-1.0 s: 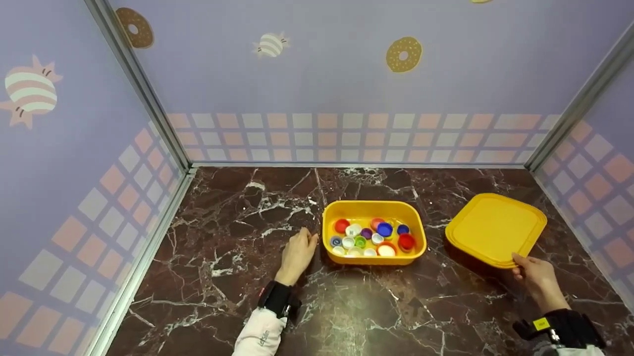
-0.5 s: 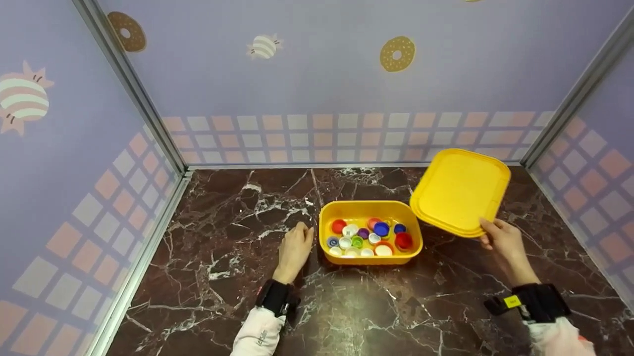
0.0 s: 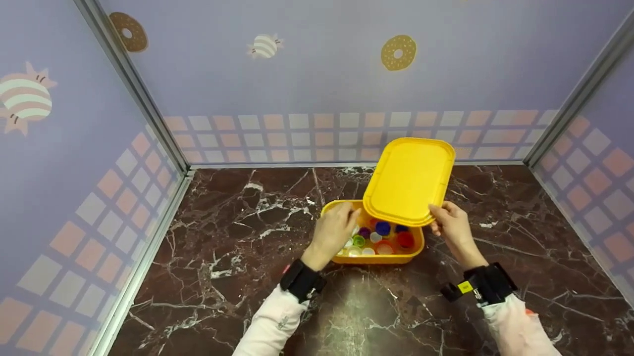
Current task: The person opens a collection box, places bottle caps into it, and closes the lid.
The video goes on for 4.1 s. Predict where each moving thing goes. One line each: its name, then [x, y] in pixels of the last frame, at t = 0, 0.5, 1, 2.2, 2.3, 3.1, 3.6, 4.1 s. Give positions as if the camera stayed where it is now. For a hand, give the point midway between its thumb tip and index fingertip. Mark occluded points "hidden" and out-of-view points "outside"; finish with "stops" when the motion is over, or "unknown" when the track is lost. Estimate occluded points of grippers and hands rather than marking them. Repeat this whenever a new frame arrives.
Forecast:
yellow plastic lid: [409, 181] [399, 175] [390, 177] [374, 196] [373, 200] [376, 216] [375, 212] [373, 208]
left hand: [352, 209] [395, 215] [392, 217] [339, 218] [336, 219] [325, 223] [321, 218] [326, 222]
right hand: [428, 202] [409, 198] [397, 199] [415, 191] [419, 190] [417, 190] [419, 194] [415, 201]

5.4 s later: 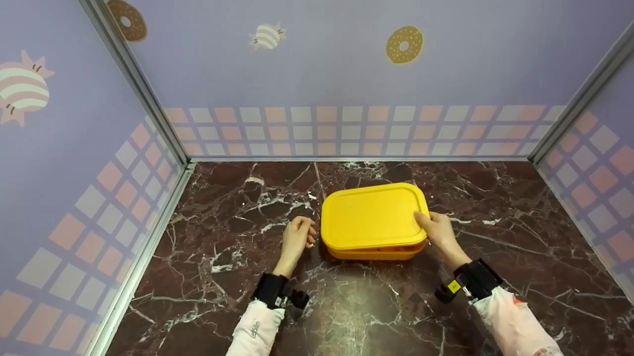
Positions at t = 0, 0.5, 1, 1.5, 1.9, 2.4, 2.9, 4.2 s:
left hand: [308, 217] [308, 216] [306, 217] [306, 219] [316, 224] [314, 228] [314, 227] [321, 220]

